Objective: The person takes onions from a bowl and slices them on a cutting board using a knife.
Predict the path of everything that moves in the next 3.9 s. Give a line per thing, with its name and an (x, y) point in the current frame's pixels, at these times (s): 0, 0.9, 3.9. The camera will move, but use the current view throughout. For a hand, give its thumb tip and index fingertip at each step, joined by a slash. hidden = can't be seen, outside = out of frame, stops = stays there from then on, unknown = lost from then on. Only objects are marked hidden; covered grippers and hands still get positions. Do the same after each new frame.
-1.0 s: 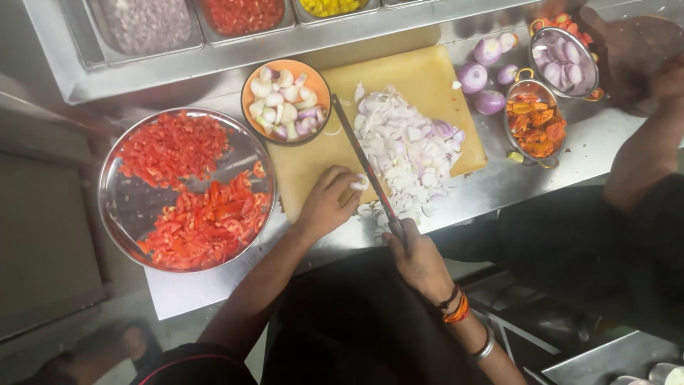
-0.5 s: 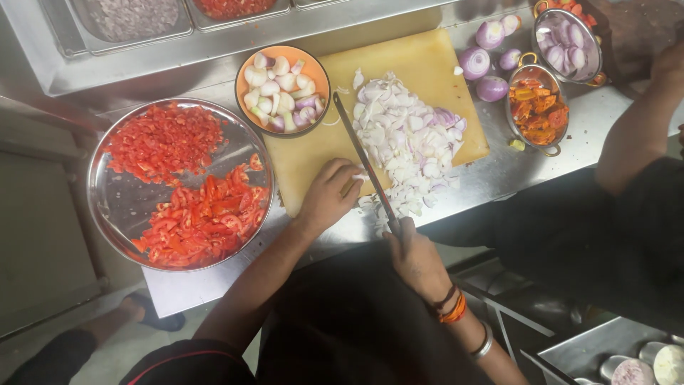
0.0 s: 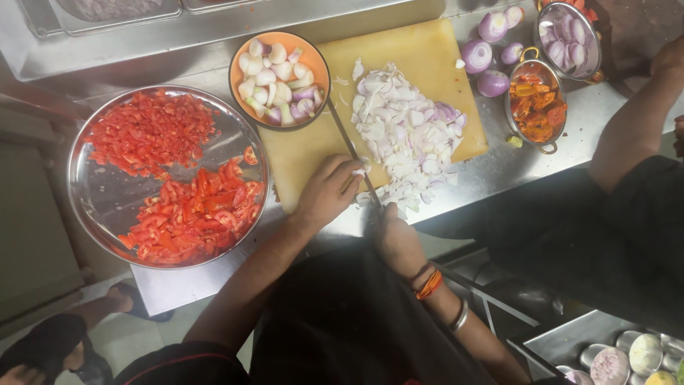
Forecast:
long kitchen knife: (355, 156) (355, 145) (367, 145)
left hand: (360, 179)/(359, 167) (357, 179)/(365, 166) (342, 163)/(340, 162)
right hand: (377, 221)/(390, 215) (381, 217)/(392, 210) (388, 209)/(389, 205)

